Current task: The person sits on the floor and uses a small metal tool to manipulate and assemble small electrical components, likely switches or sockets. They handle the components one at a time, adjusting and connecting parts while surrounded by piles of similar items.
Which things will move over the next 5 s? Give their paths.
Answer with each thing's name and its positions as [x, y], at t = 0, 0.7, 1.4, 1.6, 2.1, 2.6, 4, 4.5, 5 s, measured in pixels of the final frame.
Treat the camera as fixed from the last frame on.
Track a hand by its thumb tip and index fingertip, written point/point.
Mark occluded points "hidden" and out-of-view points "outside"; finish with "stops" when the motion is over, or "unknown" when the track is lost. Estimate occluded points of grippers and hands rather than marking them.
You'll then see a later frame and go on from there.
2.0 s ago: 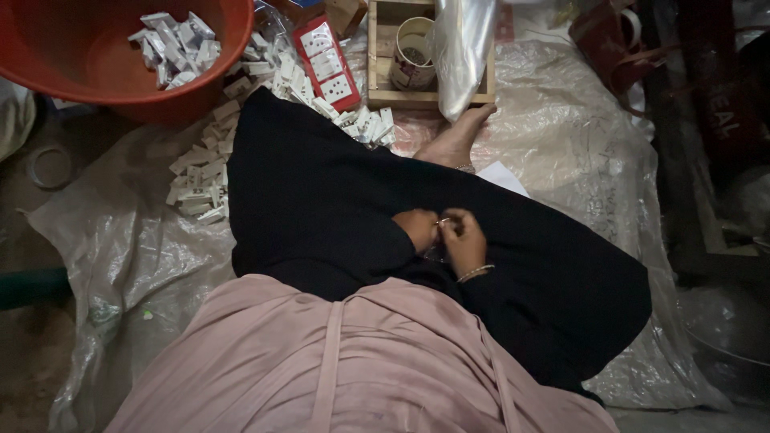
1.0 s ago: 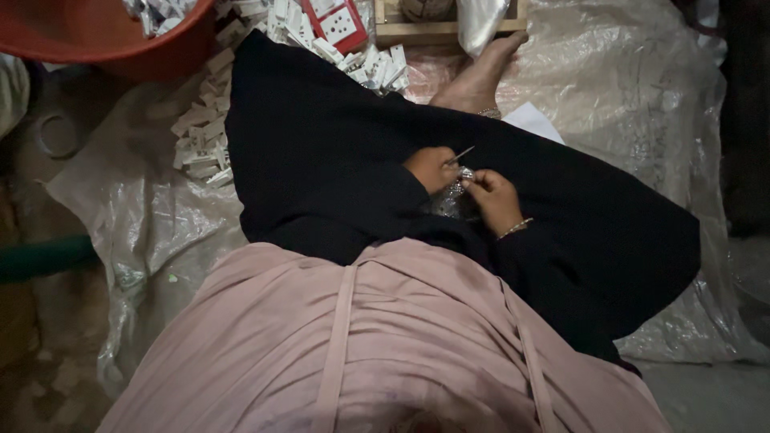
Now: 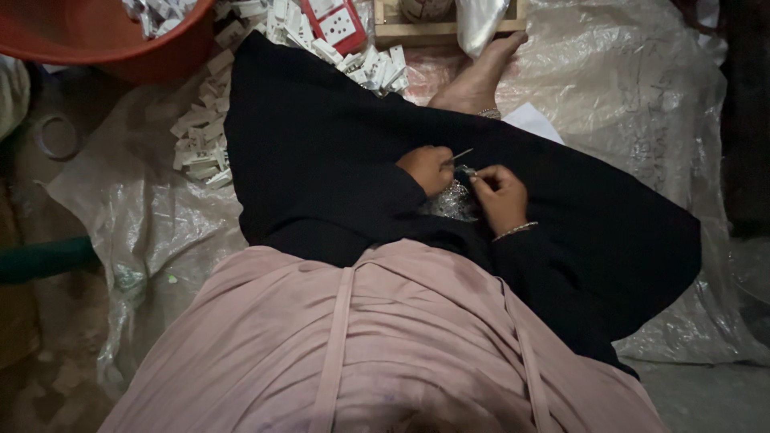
small screwdriver with yellow handle: [451, 160] [458, 160] [453, 143] [449, 142] [453, 147] [457, 160] [468, 163] [474, 168] [469, 170]
small clear plastic bag of parts: [451, 198] [454, 200] [447, 196] [444, 195] [449, 199] [453, 201] [466, 200] stops
left hand: [448, 171]/[447, 166] [456, 177]/[455, 168] [455, 167]/[455, 159] [457, 164]/[455, 157] [462, 166]/[455, 163] [462, 180]/[462, 170] [470, 179]/[465, 172] [475, 179]/[470, 174] [467, 182]/[463, 176]
right hand: [473, 178]/[476, 176] [473, 180]/[474, 180] [472, 189]/[479, 185] [462, 207]/[471, 196] [476, 185]/[480, 176] [473, 183]/[478, 175] [475, 181]/[474, 178] [479, 183]/[477, 181] [491, 165]/[486, 164]

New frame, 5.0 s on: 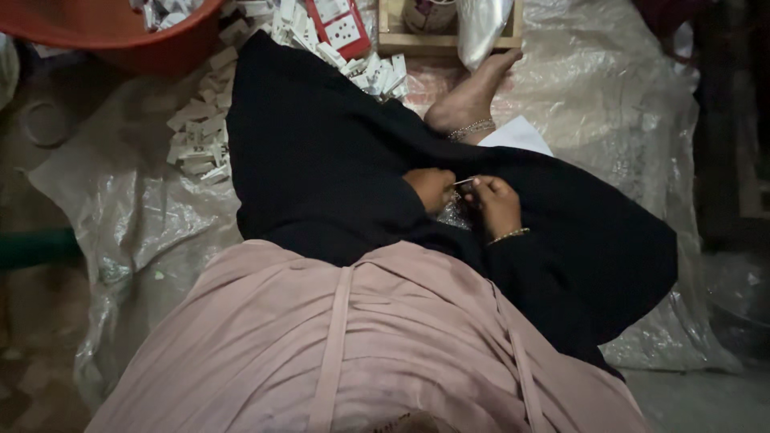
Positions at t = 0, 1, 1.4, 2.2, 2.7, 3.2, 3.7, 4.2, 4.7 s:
right hand: [476, 181]/[471, 180] [456, 184]/[458, 181] [462, 185]/[464, 187] [453, 208]/[453, 207] [466, 196]/[465, 195] [462, 197]/[459, 200] [462, 194]/[458, 201] [459, 198]/[456, 207] [471, 192]/[471, 192]

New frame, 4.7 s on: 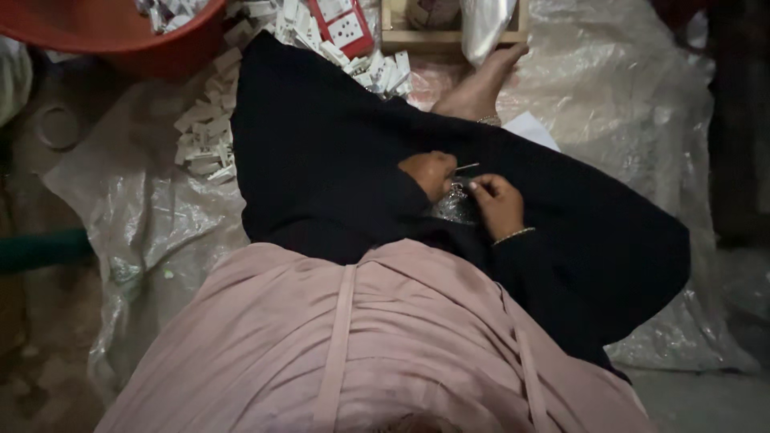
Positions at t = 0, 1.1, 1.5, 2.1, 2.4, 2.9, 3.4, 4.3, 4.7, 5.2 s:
small screwdriver with yellow handle: [457, 168] [457, 171] [466, 178] [467, 165] [471, 161] [484, 223] [479, 229] [472, 186] [487, 186] [521, 226]
left hand: [447, 181]/[449, 174] [451, 182]/[448, 184] [456, 190]/[460, 185] [466, 183]/[462, 176] [464, 178]/[463, 172] [465, 227]/[470, 221] [463, 235]/[469, 231] [460, 198]/[461, 194] [484, 191]/[491, 198] [517, 242]/[532, 199]
right hand: [472, 185]/[472, 184] [482, 193]/[487, 177] [499, 175]/[509, 152] [501, 177]/[524, 138] [509, 173]/[532, 143] [531, 181]/[551, 167] [613, 182]/[624, 181] [656, 230]/[665, 227] [539, 203]/[543, 189] [528, 210]/[516, 186]

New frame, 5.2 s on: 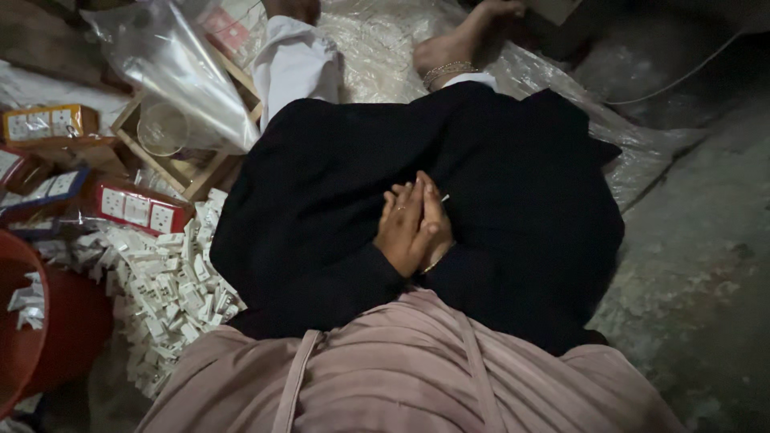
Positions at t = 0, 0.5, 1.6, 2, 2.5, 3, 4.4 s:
small screwdriver with yellow handle: [438, 203] [456, 194] [402, 220] [401, 219] [403, 201] [328, 168] hidden
small clear plastic bag of parts: [401, 235] [401, 235] [401, 235] [401, 235] [401, 235] [401, 235] [415, 242]
left hand: [436, 223]/[421, 179] [427, 228]/[419, 187] [387, 238]/[389, 211] [386, 237]/[390, 213] [383, 220]/[391, 202] [349, 186]/[347, 188] [403, 233]/[400, 224]
right hand: [432, 187]/[416, 175] [451, 174]/[435, 186] outside outside [698, 90]/[705, 75] [418, 317]/[391, 290] [461, 180]/[462, 167]

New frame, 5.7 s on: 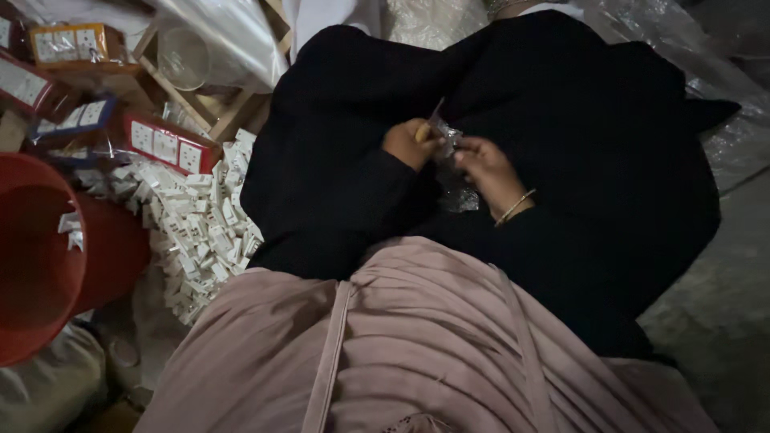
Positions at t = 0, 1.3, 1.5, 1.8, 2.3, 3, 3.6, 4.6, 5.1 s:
small screwdriver with yellow handle: [427, 126] [459, 156] [456, 156] [458, 148] [440, 129] [445, 162] [451, 157] [458, 158] [454, 146]
small clear plastic bag of parts: [451, 166] [439, 158] [439, 154] [442, 158] [445, 169] [439, 156] [439, 165] [442, 143] [447, 157]
left hand: [438, 142]/[437, 133] [454, 159]/[449, 152] [447, 167]/[451, 149] [454, 156]/[453, 147] [446, 149]/[442, 151] [448, 166]/[446, 158] [444, 169]/[452, 151] [451, 177]/[450, 164] [451, 156]/[446, 151]
right hand: [460, 157]/[459, 145] [465, 145]/[463, 155] [468, 146]/[468, 156] [470, 146]/[462, 139] [461, 158]/[455, 149] [461, 169]/[454, 167] [487, 142]/[479, 140] [463, 157]/[463, 153] [462, 151]/[464, 158]

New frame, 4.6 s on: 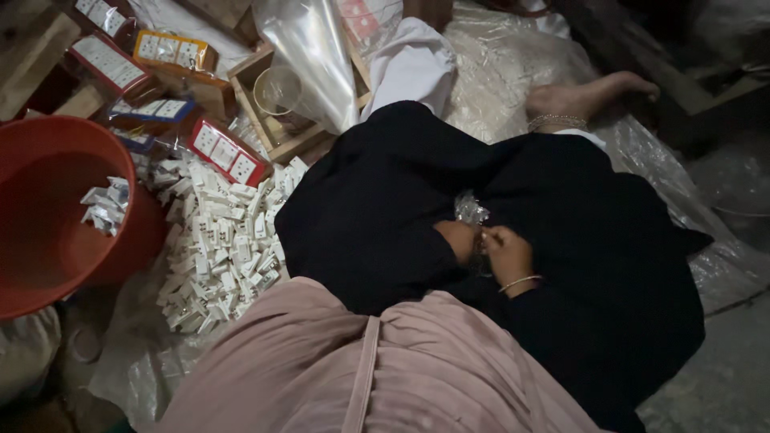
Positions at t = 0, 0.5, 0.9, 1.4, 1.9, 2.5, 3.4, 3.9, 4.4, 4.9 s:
small screwdriver with yellow handle: [481, 236] [480, 225] [480, 221] [467, 206] [469, 214] [474, 219] [475, 234] [467, 204] [476, 205] [457, 217]
small clear plastic bag of parts: [473, 220] [474, 233] [474, 236] [473, 245] [470, 241] [470, 240] [472, 235] [474, 247] [473, 254] [473, 222]
left hand: [472, 251]/[473, 239] [476, 233]/[471, 227] [472, 229]/[467, 224] [467, 218]/[466, 205] [468, 229]/[470, 224] [469, 231]/[468, 225] [477, 243]/[490, 229] [471, 217]/[465, 211] [472, 218]/[468, 212] [467, 226]/[466, 225]
right hand: [487, 236]/[486, 232] [486, 231]/[485, 237] [480, 235]/[481, 239] [474, 241]/[476, 245] [481, 235]/[478, 235] [476, 233]/[474, 240] [480, 236]/[478, 238] [514, 224]/[516, 212] [503, 229]/[505, 220] [476, 233]/[470, 231]

